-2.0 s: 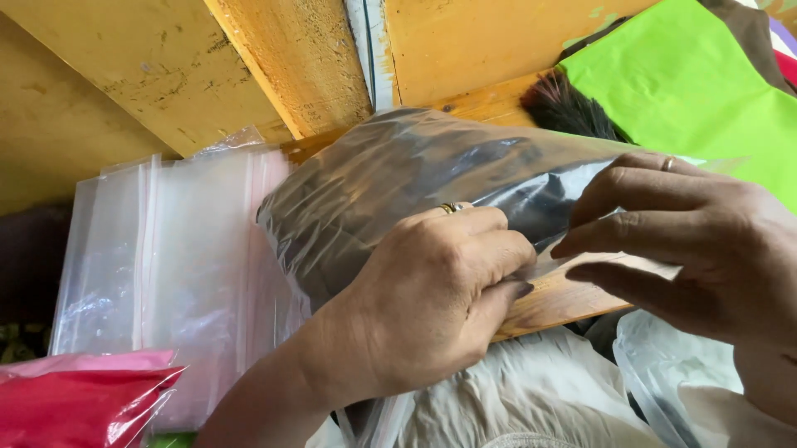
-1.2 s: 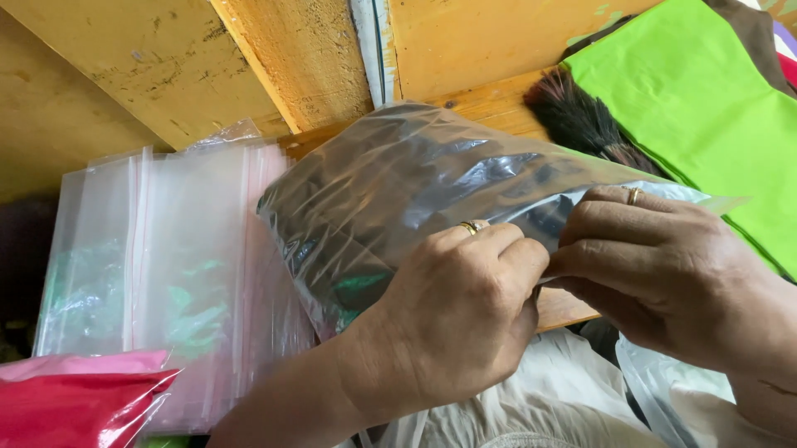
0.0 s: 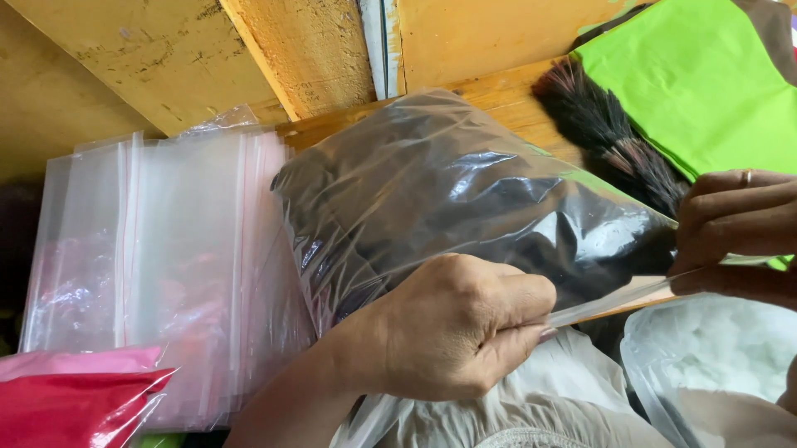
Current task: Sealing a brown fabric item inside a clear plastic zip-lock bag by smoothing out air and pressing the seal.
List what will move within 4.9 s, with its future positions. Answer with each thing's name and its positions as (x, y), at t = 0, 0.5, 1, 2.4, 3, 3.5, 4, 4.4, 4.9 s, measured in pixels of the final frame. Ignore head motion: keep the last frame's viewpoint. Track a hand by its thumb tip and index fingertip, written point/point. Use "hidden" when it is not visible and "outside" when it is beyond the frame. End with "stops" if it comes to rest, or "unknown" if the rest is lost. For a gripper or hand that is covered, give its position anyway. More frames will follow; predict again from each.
clear zip-lock bag with brown cushion: (455, 224) (467, 219) (463, 205) (527, 211) (521, 210) (473, 194) (442, 181) (454, 208) (472, 200)
dark feather duster: (619, 152) (619, 152) (619, 152) (619, 152) (619, 152) (619, 152) (603, 140) (528, 98) (594, 115)
left hand: (539, 324)/(498, 331) (522, 315)/(494, 322) (507, 305)/(484, 312) (458, 328)/(454, 333) (424, 166)/(381, 124) (356, 176)/(301, 198) (400, 212)/(343, 160) (474, 258)/(419, 222) (472, 269)/(424, 212)
right hand: (676, 294)/(675, 284) (751, 239)/(741, 235) (608, 360)/(586, 240) unknown

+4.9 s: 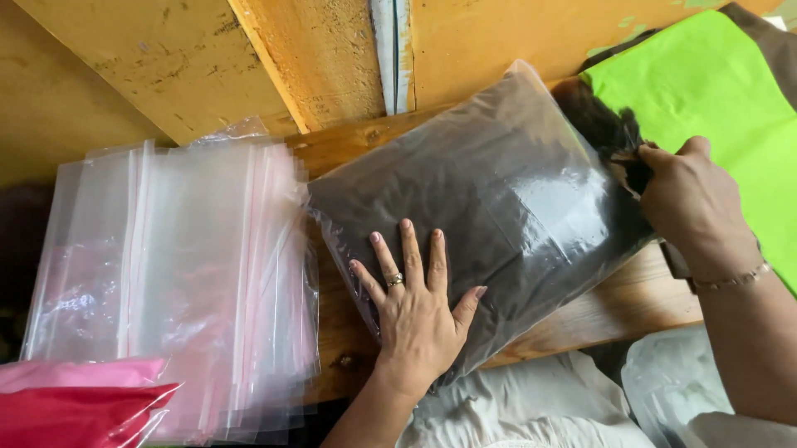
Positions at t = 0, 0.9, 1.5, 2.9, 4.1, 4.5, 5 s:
clear zip-lock bag with brown cushion: (486, 218) (540, 171) (522, 258) (518, 191) (500, 218) (494, 222) (485, 215)
dark feather duster: (613, 139) (451, 243) (482, 221) hidden (439, 204) (454, 161) (585, 138)
left hand: (483, 287)/(436, 228) (476, 304)/(449, 276) (478, 296)/(419, 224) (394, 323)/(402, 314) (493, 292)/(467, 245) (498, 292)/(472, 238) (498, 288)/(470, 226)
right hand: (656, 176)/(636, 158) (529, 259)/(491, 230) (601, 266)/(560, 227) unknown

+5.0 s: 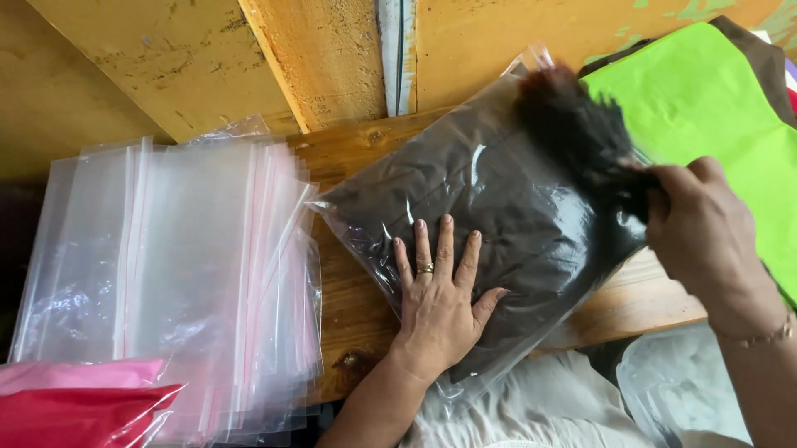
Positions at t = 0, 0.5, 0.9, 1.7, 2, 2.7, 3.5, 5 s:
clear zip-lock bag with brown cushion: (492, 218) (493, 219) (497, 223) (511, 215) (499, 269) (509, 266) (508, 259) (506, 259)
dark feather duster: (592, 143) (623, 162) (542, 197) (485, 259) (540, 215) (659, 110) (642, 146) hidden
left hand: (504, 290)/(477, 228) (504, 293)/(475, 232) (502, 294)/(473, 234) (491, 279)/(486, 257) (462, 322)/(465, 294) (450, 342)/(443, 271) (516, 300)/(488, 231) (548, 86)/(532, 63)
right hand: (646, 199)/(643, 188) (669, 219)/(678, 218) (612, 250)/(607, 226) (576, 256)/(552, 227) (615, 253)/(603, 225) (699, 157)/(681, 135) (662, 165)/(669, 180) (544, 93)/(546, 96)

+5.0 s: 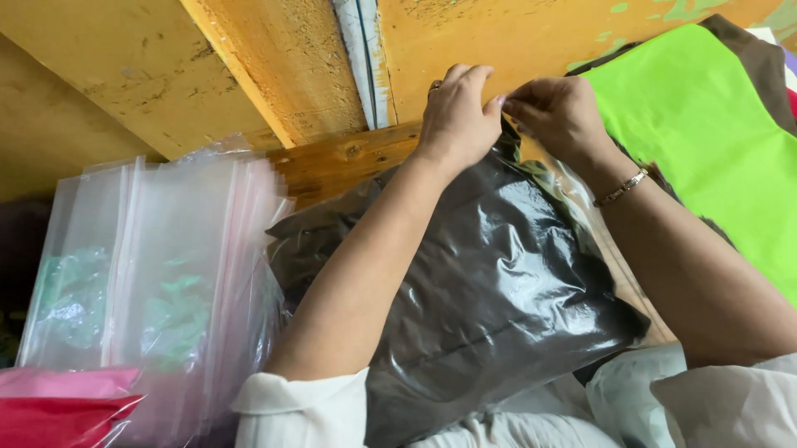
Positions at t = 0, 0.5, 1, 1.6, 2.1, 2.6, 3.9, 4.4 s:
clear zip-lock bag with brown cushion: (467, 274) (464, 262) (460, 259) (444, 255) (457, 256) (461, 253) (440, 276) (445, 235)
dark feather duster: hidden (574, 157) (574, 157) (574, 157) (574, 157) (574, 157) (605, 218) (477, 162)
left hand: (501, 101)/(488, 77) (512, 99)/(504, 114) (487, 89)/(476, 111) (471, 82)/(464, 101) (493, 90)/(489, 93) (491, 89)/(484, 104) (503, 322)/(458, 229) (471, 234)/(441, 193)
right hand: (502, 107)/(505, 110) (514, 121)/(523, 129) (566, 201)/(570, 214) (642, 290)/(654, 310) (512, 120)/(528, 107) (533, 155)/(555, 168) (652, 241)/(675, 233) (628, 238)/(629, 199)

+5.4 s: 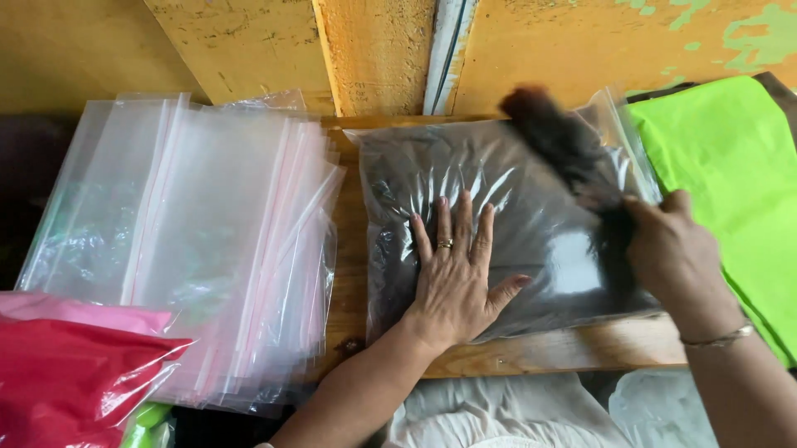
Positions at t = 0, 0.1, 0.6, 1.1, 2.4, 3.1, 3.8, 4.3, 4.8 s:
clear zip-lock bag with brown cushion: (511, 230) (512, 226) (516, 227) (515, 226) (513, 223) (506, 222) (521, 230) (530, 218) (524, 226)
dark feather duster: (575, 159) (647, 159) (659, 192) (615, 174) (597, 156) (659, 168) (566, 160) (459, 210) (646, 147)
left hand: (523, 280)/(488, 204) (515, 287)/(477, 200) (506, 270)/(460, 198) (513, 275)/(459, 204) (506, 266)/(464, 212) (507, 265)/(465, 213) (505, 269)/(464, 215) (496, 268)/(507, 246) (546, 302)/(505, 213)
right hand: (644, 237)/(624, 206) (689, 237)/(679, 219) (697, 284)/(687, 245) (678, 272)/(665, 246) (628, 261)/(624, 219) (665, 254)/(665, 202) (601, 253)/(590, 211) (533, 290)/(510, 256) (650, 253)/(648, 213)

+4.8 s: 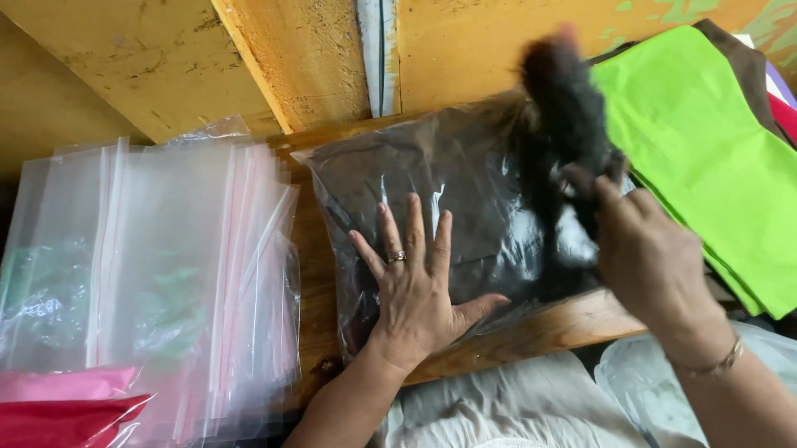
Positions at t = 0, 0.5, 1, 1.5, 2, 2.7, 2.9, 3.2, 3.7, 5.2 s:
clear zip-lock bag with brown cushion: (467, 224) (474, 239) (445, 252) (416, 222) (421, 213) (418, 216) (471, 238) (485, 234) (488, 221) (475, 246)
dark feather duster: (573, 124) (620, 134) (616, 184) (616, 184) (616, 184) (588, 145) (580, 95) (398, 231) (451, 184) (571, 127)
left hand: (500, 296)/(446, 214) (433, 283)/(432, 254) (396, 285)/(362, 245) (344, 264)/(311, 237) (402, 270)/(356, 219) (428, 270)/(356, 221) (467, 292)/(412, 216) (456, 276)/(404, 221) (463, 267)/(412, 224) (448, 261)/(396, 211)
right hand: (601, 228)/(593, 187) (643, 197)/(637, 171) (580, 227)/(611, 253) (546, 219)/(563, 201) (500, 256)/(498, 193) (628, 188)/(635, 191) (623, 181)/(620, 152) (479, 234)/(451, 220) (545, 214)/(516, 189) (611, 182)/(601, 177)

